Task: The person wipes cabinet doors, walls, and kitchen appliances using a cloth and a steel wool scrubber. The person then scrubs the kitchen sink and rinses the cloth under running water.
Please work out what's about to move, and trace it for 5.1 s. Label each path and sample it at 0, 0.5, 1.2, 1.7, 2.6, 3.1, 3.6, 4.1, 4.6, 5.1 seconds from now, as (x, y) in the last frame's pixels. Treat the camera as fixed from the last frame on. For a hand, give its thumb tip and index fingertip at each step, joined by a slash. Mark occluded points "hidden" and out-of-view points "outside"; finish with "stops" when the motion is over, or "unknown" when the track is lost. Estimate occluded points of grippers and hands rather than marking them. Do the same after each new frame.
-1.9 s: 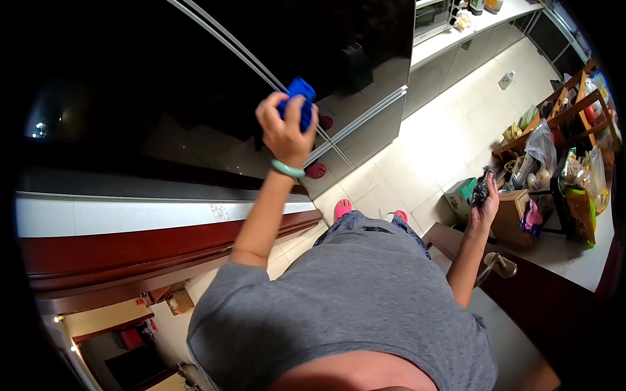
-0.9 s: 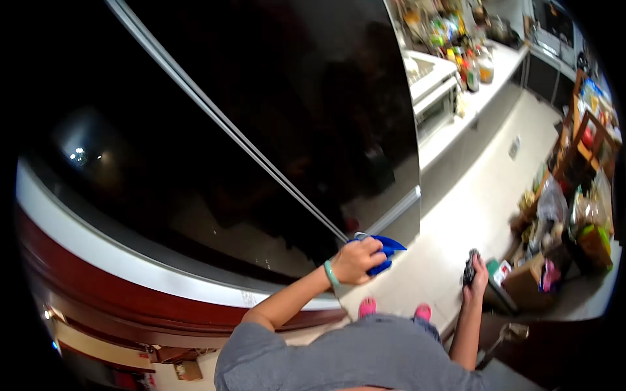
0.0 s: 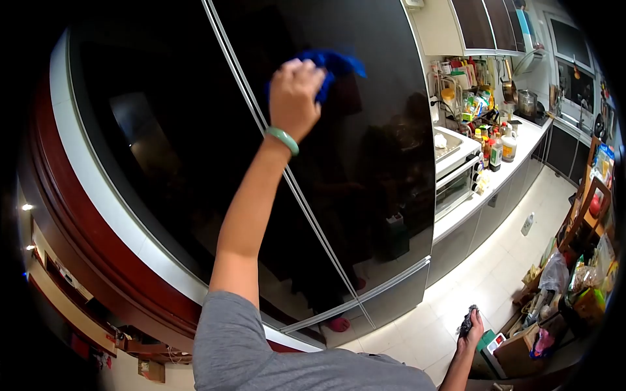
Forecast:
blue cloth: (321, 70) (360, 100) (407, 187) outside (507, 175) (498, 161) (495, 181) (511, 190) (490, 163) (488, 153)
steel wool scrubber: (468, 323) (476, 323) (496, 288) (500, 278) (536, 223) (529, 157) (538, 202) (548, 232) (545, 110) (566, 150)
left hand: (315, 95)/(324, 71) (345, 99)/(346, 93) (405, 198)/(404, 198) outside (505, 176)/(507, 170) (497, 163)/(497, 156) (493, 181)/(493, 175) (510, 186)/(506, 182) (488, 164)/(488, 158) (486, 155)/(486, 150)
right hand: (474, 311)/(473, 306) (482, 311)/(482, 308) (500, 277)/(500, 273) (503, 268)/(503, 265) (537, 216)/(536, 217) (530, 153)/(528, 152) (539, 197)/(538, 196) (550, 225)/(550, 225) (548, 108)/(547, 105) (519, 95)/(516, 93)

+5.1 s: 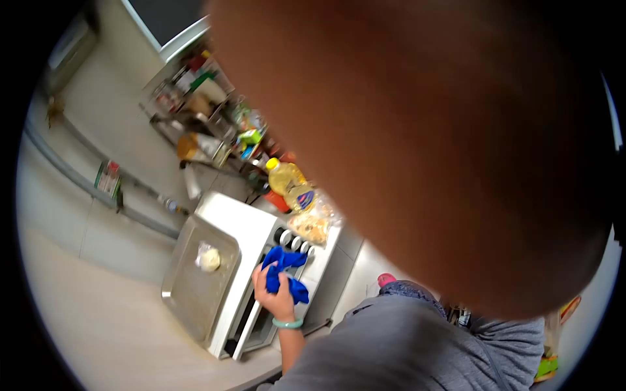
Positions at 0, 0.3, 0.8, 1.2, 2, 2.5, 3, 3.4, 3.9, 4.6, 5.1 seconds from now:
blue cloth: (284, 270) (301, 290) (424, 341) (487, 322) (437, 345) (388, 385) outside outside outside (326, 388) (303, 345)
steel wool scrubber: (499, 349) (503, 382) outside (525, 381) outside outside hidden hidden hidden outside (329, 353)
left hand: (281, 275)/(276, 268) (295, 290)/(290, 283) (424, 339)/(428, 331) (489, 318)/(495, 311) (440, 342)/(443, 332) (388, 384)/(391, 378) outside outside outside (317, 381)/(325, 371) (294, 350)/(284, 328)
right hand: (287, 159)/(272, 153) (403, 282)/(392, 273) unknown

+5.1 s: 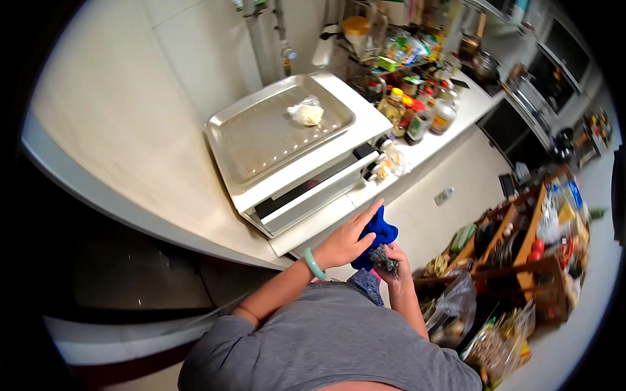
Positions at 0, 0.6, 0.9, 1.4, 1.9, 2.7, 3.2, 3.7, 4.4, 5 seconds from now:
blue cloth: (375, 238) (408, 180) (391, 195) (374, 202) (375, 204) (379, 206) (387, 205) (389, 204) (387, 207) (373, 208)
steel wool scrubber: (383, 261) (424, 190) (401, 191) (384, 198) (386, 201) (390, 205) (396, 206) (398, 206) (396, 208) (387, 210)
metal baking tray: (279, 128) (279, 128) (279, 128) (279, 128) (279, 128) (279, 128) (284, 119) (280, 122) (294, 116) (308, 109)
left hand: (374, 234)/(382, 206) (484, 189)/(505, 125) (538, 221)/(574, 181) (540, 220)/(571, 168) (568, 223)/(600, 147) unknown
right hand: (386, 247)/(375, 230) (419, 179)/(408, 174) (395, 184)/(391, 186) (377, 191)/(375, 192) (379, 194)/(375, 196) (382, 196)/(380, 196) (390, 196)/(387, 198) (392, 197)/(389, 198) (390, 199)/(387, 198) (380, 201)/(374, 201)

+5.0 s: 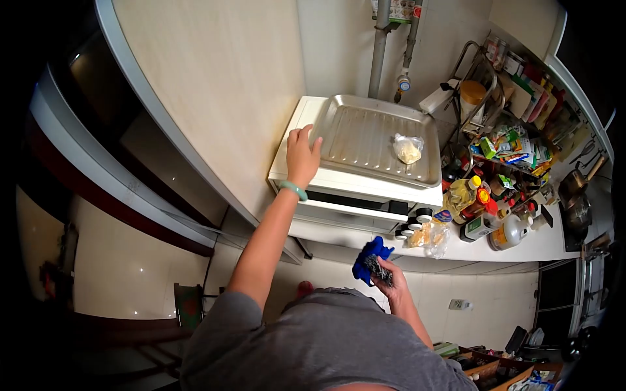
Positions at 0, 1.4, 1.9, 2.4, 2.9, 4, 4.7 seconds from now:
blue cloth: (371, 259) (198, 226) (204, 205) (203, 213) (190, 237) (206, 207) (211, 204)
steel wool scrubber: (379, 270) (240, 182) (213, 173) (234, 208) (209, 158) (270, 148) (266, 171)
left hand: (318, 136)/(311, 128) (191, 238)/(190, 213) (206, 212)/(191, 195) (177, 218)/(192, 195) (171, 250)/(175, 223) (196, 212)/(192, 196) (223, 203)/(202, 196)
right hand: (379, 258)/(377, 254) (242, 184)/(244, 169) (225, 175)/(214, 171) (239, 209)/(233, 209) (220, 155)/(210, 152) (278, 134)/(276, 130) (271, 165)/(270, 157)

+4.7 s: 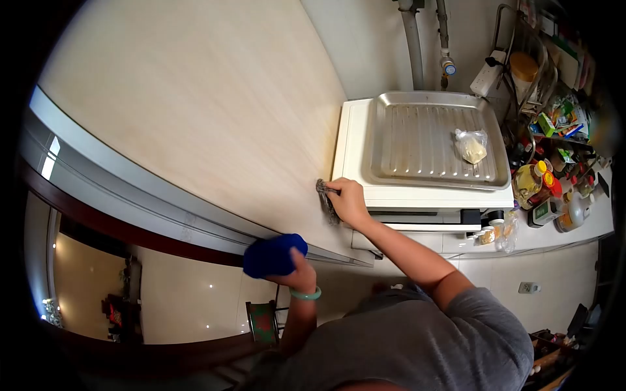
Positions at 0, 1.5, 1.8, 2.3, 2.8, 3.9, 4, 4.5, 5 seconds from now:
blue cloth: (274, 255) (298, 237) (109, 56) (285, 206) (242, 201) (252, 200) (254, 201) (257, 146) (311, 95)
steel wool scrubber: (326, 199) (443, 237) (425, 236) (368, 155) (268, 69) (289, 51) (286, 39) (300, 58) (414, 157)
left hand: (287, 253)/(262, 248) (319, 228)/(321, 221) (134, 57)/(137, 4) (296, 201)/(296, 188) (243, 192)/(248, 165) (261, 197)/(267, 179) (263, 198)/(267, 180) (264, 141)/(267, 113) (317, 89)/(311, 76)
right hand: (330, 192)/(327, 183) (441, 233)/(435, 222) (422, 232)/(416, 222) (373, 151)/(365, 137) (277, 75)/(271, 70) (294, 56)/(290, 52) (286, 48)/(283, 46) (307, 59)/(299, 50) (417, 158)/(415, 131)

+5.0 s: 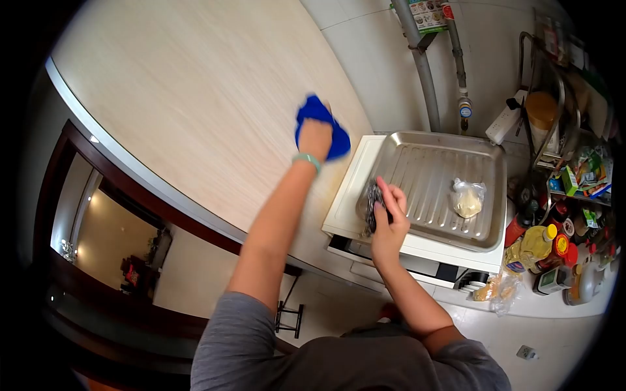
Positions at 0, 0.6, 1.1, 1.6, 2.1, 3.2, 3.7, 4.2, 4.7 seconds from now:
blue cloth: (321, 129) (341, 116) (335, 137) (248, 233) (249, 228) (279, 175) (351, 107) (331, 156) (334, 193)
steel wool scrubber: (375, 205) (412, 241) (402, 241) (338, 190) (309, 135) (343, 203) (419, 238) (421, 154) (358, 95)
left hand: (326, 124)/(322, 111) (346, 116)/(346, 109) (347, 136)/(344, 126) (250, 229)/(254, 212) (249, 231)/(257, 211) (289, 170)/(286, 149) (356, 110)/(357, 102) (342, 152)/(340, 146) (341, 206)/(344, 197)
right hand: (380, 206)/(380, 180) (416, 244)/(414, 219) (406, 243)/(401, 219) (332, 189)/(338, 172) (307, 144)/(307, 144) (339, 205)/(346, 188) (406, 249)/(426, 217) (421, 163)/(419, 147) (367, 97)/(362, 96)

